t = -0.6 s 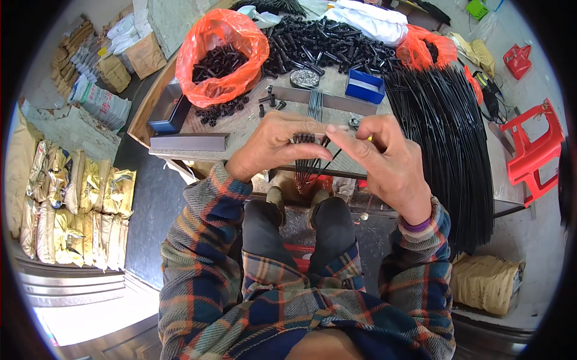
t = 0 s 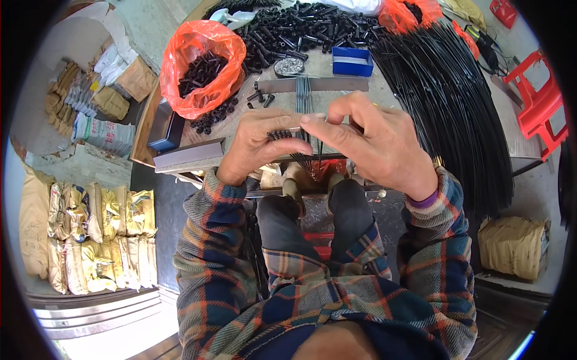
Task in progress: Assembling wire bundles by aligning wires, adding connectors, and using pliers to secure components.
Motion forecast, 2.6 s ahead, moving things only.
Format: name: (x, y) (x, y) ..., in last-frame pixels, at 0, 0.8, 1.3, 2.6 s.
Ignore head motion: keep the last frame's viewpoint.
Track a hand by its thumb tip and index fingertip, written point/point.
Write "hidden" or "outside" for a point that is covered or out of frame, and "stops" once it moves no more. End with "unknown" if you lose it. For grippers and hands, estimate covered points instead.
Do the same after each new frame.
bundle of thin black wires: (304, 142) (307, 143) (303, 143) (320, 197)
left hand: (308, 154)/(305, 122) (312, 155)/(313, 123) (311, 160)/(313, 125) (279, 188)/(262, 168)
right hand: (347, 131)/(308, 114) (353, 138)/(316, 118) (347, 142)/(313, 121) (435, 270)/(436, 251)

